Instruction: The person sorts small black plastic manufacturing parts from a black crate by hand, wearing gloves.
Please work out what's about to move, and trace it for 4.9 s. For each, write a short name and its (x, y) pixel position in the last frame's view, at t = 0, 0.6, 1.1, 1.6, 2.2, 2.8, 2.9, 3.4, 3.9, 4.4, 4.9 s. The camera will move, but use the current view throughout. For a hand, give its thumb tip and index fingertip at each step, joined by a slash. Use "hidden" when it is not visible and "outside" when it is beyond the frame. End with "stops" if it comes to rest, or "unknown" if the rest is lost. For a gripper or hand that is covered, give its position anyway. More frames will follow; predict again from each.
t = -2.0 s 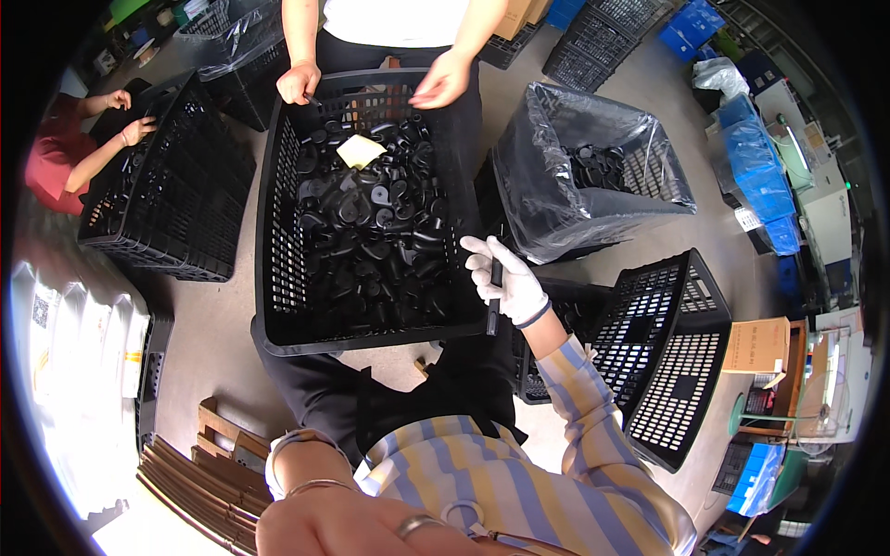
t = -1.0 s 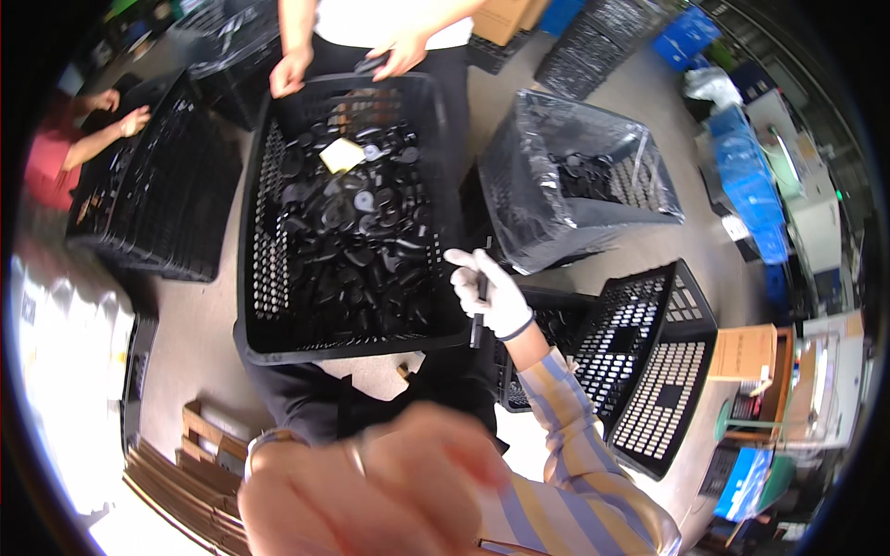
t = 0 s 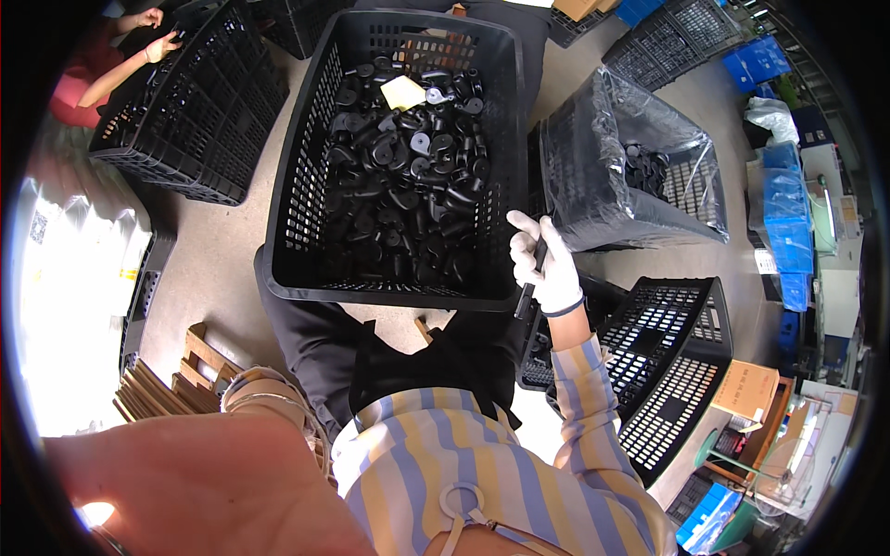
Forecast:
slim black trimming knife: (533, 275) (533, 276) (536, 264) (529, 248) (500, 242) (513, 249) (518, 248) (536, 235) (548, 227) (522, 254) (487, 216)
black plastic caster housing: hidden hidden (381, 154) (395, 147) (445, 212) (452, 252) (453, 249) (508, 207) hidden hidden hidden
black plastic caster housing: hidden hidden hidden hidden hidden hidden hidden hidden hidden (384, 159) (439, 219)
left hand: (370, 480)/(368, 478) (381, 325)/(382, 258) (381, 171)/(363, 144) (387, 156)/(382, 140) (429, 242)/(430, 216) (424, 265)/(435, 246) (428, 267)/(439, 248) (381, 251)/(383, 244) (385, 210)/(382, 207) (386, 174)/(377, 149) (412, 216)/(426, 185)
right hand: (548, 219)/(512, 218) (548, 221)/(511, 220) (546, 231)/(510, 230) (529, 218)/(498, 219) (470, 221)/(457, 199) (482, 262)/(471, 224) (484, 261)/(475, 216) (542, 211)/(532, 201) (536, 218)/(521, 217) (506, 238)/(507, 228) (462, 223)/(449, 218)

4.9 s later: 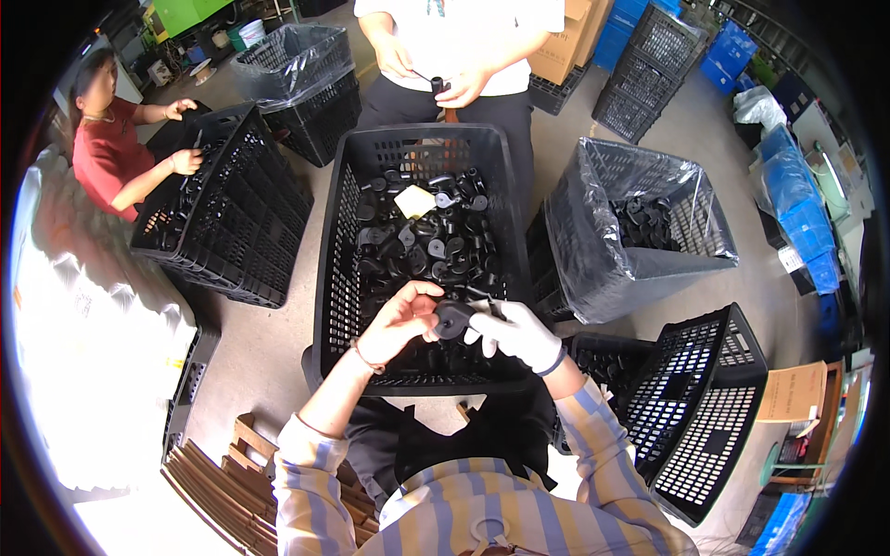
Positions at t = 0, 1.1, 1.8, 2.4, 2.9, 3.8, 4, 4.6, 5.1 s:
slim black trimming knife: (496, 311) (512, 331) (508, 340) (544, 316) (539, 330) (505, 321) (506, 323) (518, 347) (531, 372)
black plastic caster housing: (456, 320) (463, 343) (463, 344) hidden hidden hidden hidden hidden hidden
black plastic caster housing: hidden hidden hidden hidden (413, 245) (455, 326) (453, 330) (438, 335) (417, 347)
left hand: (432, 321)/(441, 292) (452, 360)/(438, 330) (442, 365)/(436, 344) (418, 291)/(413, 269) (428, 273)/(415, 252) (438, 347)/(441, 330) (439, 349)/(441, 335) (411, 334)/(449, 332) (396, 366)/(425, 323)
right hand: (475, 321)/(465, 317) (486, 337)/(488, 299) (484, 351)/(483, 328) (527, 316)/(522, 304) (520, 325)/(513, 317) (474, 334)/(469, 314) (476, 335)/(468, 318) (497, 319)/(502, 310) (483, 369)/(482, 345)

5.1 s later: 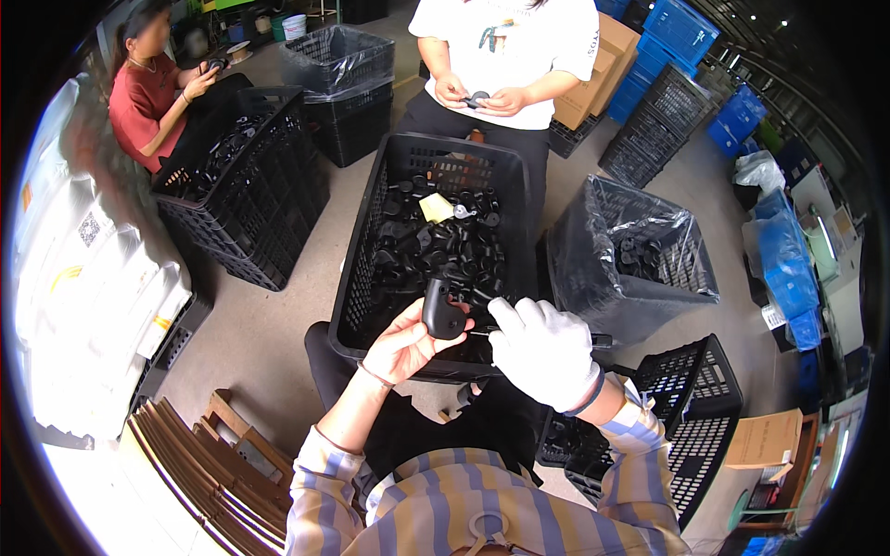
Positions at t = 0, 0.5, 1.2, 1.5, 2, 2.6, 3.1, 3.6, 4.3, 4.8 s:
slim black trimming knife: (542, 338) (535, 334) (488, 328) hidden hidden hidden hidden (500, 316) (496, 343) (496, 342)
black plastic caster housing: (442, 311) (444, 313) (460, 310) (478, 313) (472, 307) (473, 315) (491, 319) (476, 371) (468, 350) (475, 357)
left hand: (423, 324)/(451, 294) (432, 333)/(447, 294) (453, 328)/(457, 313) (485, 315)/(473, 320) (487, 303)/(465, 311) (487, 309)/(466, 319) (490, 348)/(483, 325) (458, 370)/(462, 354) (464, 365)/(458, 332) (473, 377)/(463, 350)
right hand: (500, 334)/(503, 310) (499, 336)/(499, 324) (498, 328)/(493, 317) (503, 322)/(506, 328) (501, 315)/(503, 318) (500, 318)/(505, 326) (500, 333)/(506, 348) (494, 318)/(476, 335) (483, 346)/(470, 327) (478, 346)/(485, 340)

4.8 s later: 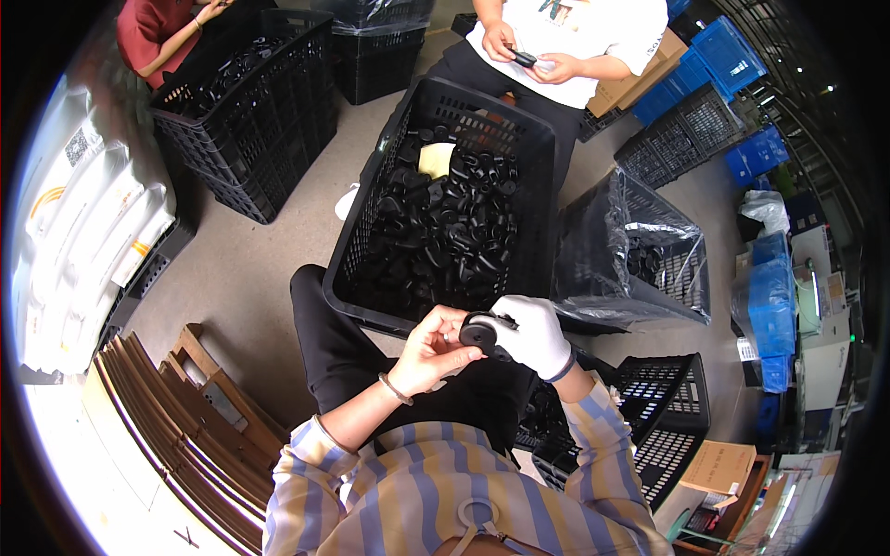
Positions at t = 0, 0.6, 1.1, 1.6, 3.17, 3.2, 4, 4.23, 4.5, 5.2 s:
slim black trimming knife: (506, 321) (512, 311) (505, 327) (509, 330) (513, 302) (512, 303) (530, 337) (528, 336) (526, 336) (498, 341)
black plastic caster housing: (481, 334) (474, 323) (471, 332) (468, 321) (468, 329) (466, 333) (451, 316) (450, 317) (456, 320) (478, 380)
left hand: (475, 354)/(470, 324) (444, 332)/(465, 313) (454, 345)/(460, 327) (433, 330)/(436, 301) (449, 320)/(464, 310) (447, 316)/(471, 313) (431, 323)/(450, 303) (435, 329)/(447, 301) (449, 343)/(453, 308) (454, 377)/(475, 378)
right hand: (487, 322)/(495, 317) (490, 316)/(493, 295) (478, 337)/(490, 314) (487, 328)/(496, 308) (488, 300)/(485, 303) (486, 301)/(483, 304) (488, 335)/(493, 325) (485, 336)/(488, 324) (489, 335)/(490, 322) (485, 348)/(485, 366)

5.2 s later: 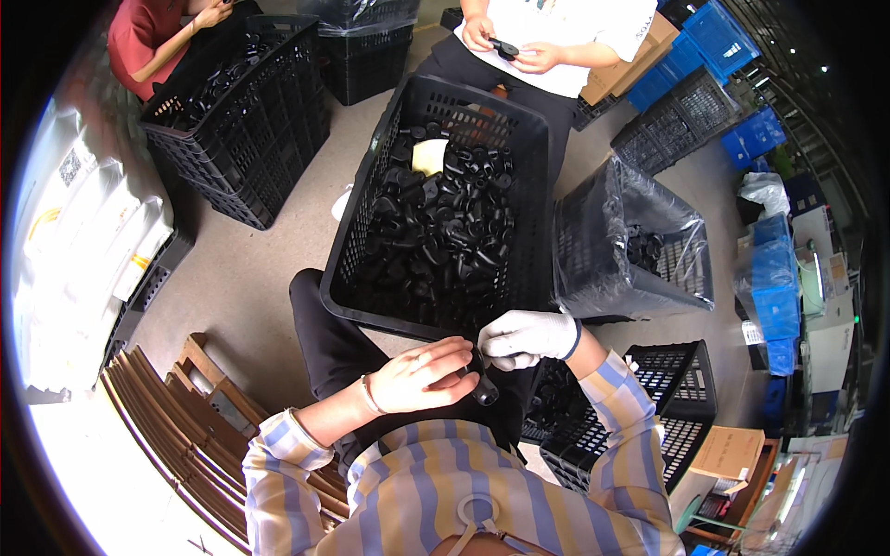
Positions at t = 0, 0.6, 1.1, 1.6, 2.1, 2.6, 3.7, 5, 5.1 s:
slim black trimming knife: (498, 338) (493, 336) (511, 331) (499, 327) (500, 328) (488, 339) (588, 331) (505, 302) (506, 301)
black plastic caster housing: (480, 378) (455, 337) (471, 337) (463, 356) (453, 330) (448, 335) hidden hidden hidden
black plastic caster housing: hidden hidden hidden hidden hidden hidden hidden (449, 223) (465, 232)
left hand: (456, 376)/(475, 377) (448, 344)/(447, 330) (440, 345)/(447, 314) (449, 348)/(464, 331) (415, 319)/(423, 323) (423, 338)/(431, 336) (417, 326)/(416, 341) (445, 221)/(438, 212) (453, 236)/(443, 223)
right hand: (485, 346)/(486, 363) (468, 352)/(457, 326) (485, 344)/(476, 322) (477, 345)/(464, 345) (471, 338)/(464, 312) (477, 333)/(461, 317) (625, 283)/(612, 273) (507, 268)/(483, 266) (509, 264)/(488, 260)

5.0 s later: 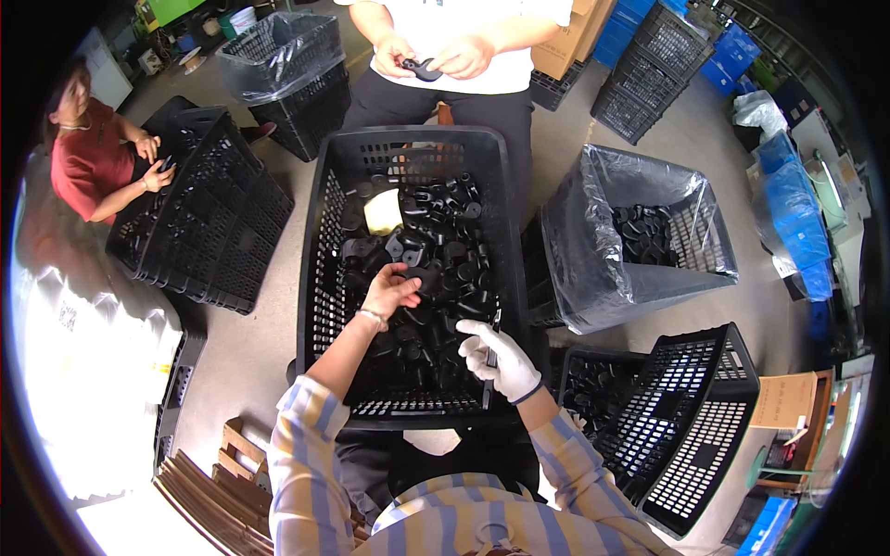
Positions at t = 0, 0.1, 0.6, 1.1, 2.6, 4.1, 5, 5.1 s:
slim black trimming knife: (491, 361) (493, 359) (479, 364) (491, 388) (476, 416) (547, 380) (510, 378) (507, 381)
black plastic caster housing: (423, 278) (433, 296) (423, 374) (422, 382) (426, 390) (519, 336) hidden hidden
left hand: (417, 279)/(409, 268) (420, 305)/(409, 291) (420, 395)/(421, 381) (402, 401)/(408, 384) (392, 381)/(406, 389) (427, 407)/(417, 385) (418, 269)/(417, 242) (418, 270)/(414, 248)
right hand: (485, 326)/(461, 327) (486, 321)/(466, 318) (450, 363)/(441, 355) (457, 389)/(455, 365) (457, 370)/(437, 386) (547, 325)/(528, 333) (520, 334)/(492, 334) (517, 338)/(491, 340)

